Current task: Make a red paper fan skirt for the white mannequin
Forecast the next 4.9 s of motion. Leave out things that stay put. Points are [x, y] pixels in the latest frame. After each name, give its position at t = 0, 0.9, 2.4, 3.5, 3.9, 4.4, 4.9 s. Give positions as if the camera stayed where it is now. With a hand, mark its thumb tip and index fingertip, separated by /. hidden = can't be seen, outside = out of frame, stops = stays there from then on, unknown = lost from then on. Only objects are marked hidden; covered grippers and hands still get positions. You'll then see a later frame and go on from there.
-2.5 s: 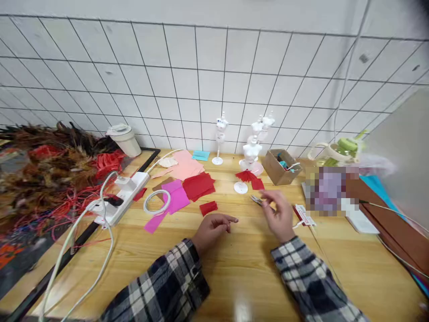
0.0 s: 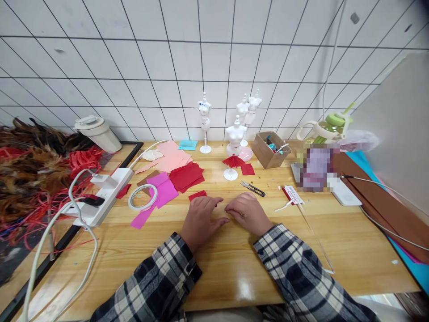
short white tape strip: [284, 207] [284, 207] [284, 207] hidden hidden hidden [279, 193]
left hand: [227, 220]/[222, 202] [218, 208]/[218, 218] [238, 217]/[236, 212] [293, 210]/[286, 205] [289, 208]/[288, 208] [286, 206]/[287, 208] [277, 192]/[276, 194]
right hand: [228, 211]/[226, 211] [231, 209]/[223, 208] [315, 214]/[311, 208] [290, 203]/[286, 203] [289, 205]/[287, 205] [288, 204]/[285, 205] [292, 206]/[283, 194]

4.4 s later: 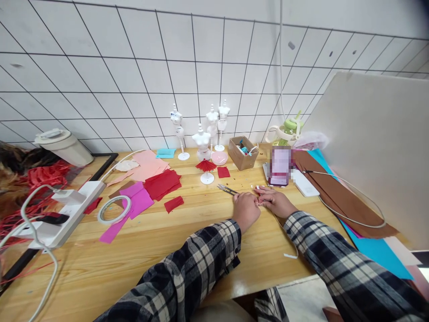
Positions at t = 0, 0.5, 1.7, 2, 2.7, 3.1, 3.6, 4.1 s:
short white tape strip: hidden [243, 192] [184, 205] [190, 207] [188, 211] [191, 208] [186, 217] [190, 210]
left hand: [256, 204]/[258, 206] [243, 192]/[244, 193] [173, 211]/[179, 202] [179, 214]/[185, 207] [184, 217]/[190, 213] [183, 217]/[187, 215] [179, 219]/[184, 218] [182, 219]/[188, 218]
right hand: [259, 202]/[257, 204] [263, 203]/[255, 194] [192, 210]/[187, 209] [195, 207]/[197, 210] [188, 212]/[189, 213] [186, 216]/[183, 217] [184, 218]/[180, 220] [186, 217]/[184, 217]

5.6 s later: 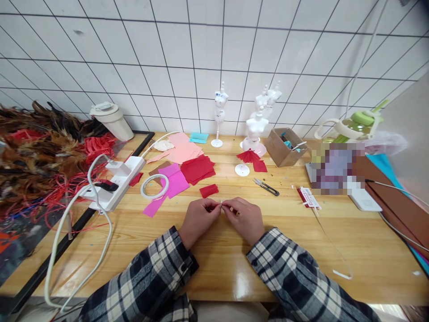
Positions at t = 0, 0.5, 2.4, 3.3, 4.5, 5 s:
short white tape strip: [221, 203] [225, 204] [274, 179] stops
left hand: [220, 207]/[222, 210] [222, 207]/[225, 208] [210, 198]/[207, 199] [217, 203]/[218, 203] [221, 204]/[221, 215] [235, 219]/[230, 215]
right hand: [225, 207]/[222, 205] [226, 204]/[226, 207] [302, 153]/[296, 148] [229, 202]/[225, 202] [227, 209]/[222, 196] [260, 195]/[258, 194]

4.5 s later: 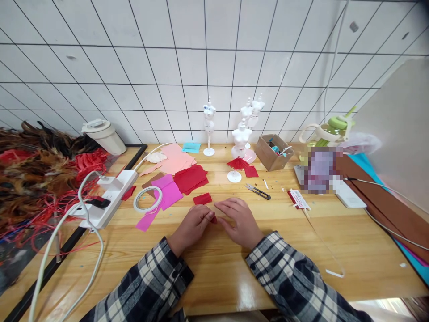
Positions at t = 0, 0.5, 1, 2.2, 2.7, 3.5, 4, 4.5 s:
small pleated red paper piece: [214, 219] hidden hidden hidden hidden hidden [215, 210] [216, 210]
left hand: [215, 213]/[215, 223] [229, 227]/[224, 223] [250, 229]/[246, 224] [247, 231]/[247, 218] [246, 228]/[246, 217] [219, 211]/[221, 210] stops
right hand: [220, 217]/[215, 204] [252, 200]/[251, 200] [253, 203]/[250, 202] unknown

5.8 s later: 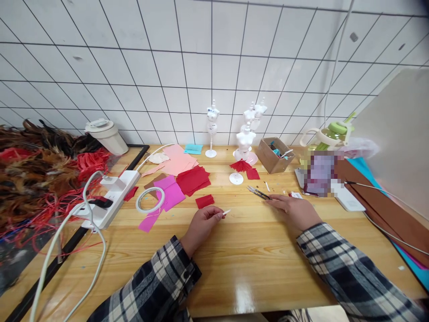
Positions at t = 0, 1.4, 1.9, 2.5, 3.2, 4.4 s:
left hand: [225, 214]/[225, 218] [225, 214]/[227, 212] [223, 215]/[228, 211] [225, 218]/[228, 213] [226, 220]/[226, 221] [216, 217]/[216, 219]
right hand: [275, 206]/[264, 202] [227, 212]/[223, 212] [227, 215]/[221, 212] [227, 215]/[222, 212] unknown

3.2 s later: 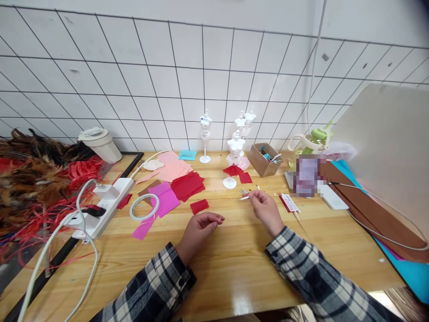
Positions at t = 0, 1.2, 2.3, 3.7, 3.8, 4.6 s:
left hand: [220, 223]/[220, 225] [211, 221]/[211, 223] [216, 233]/[221, 233] [220, 224]/[222, 214] [220, 223]/[223, 216] [224, 229]/[225, 221]

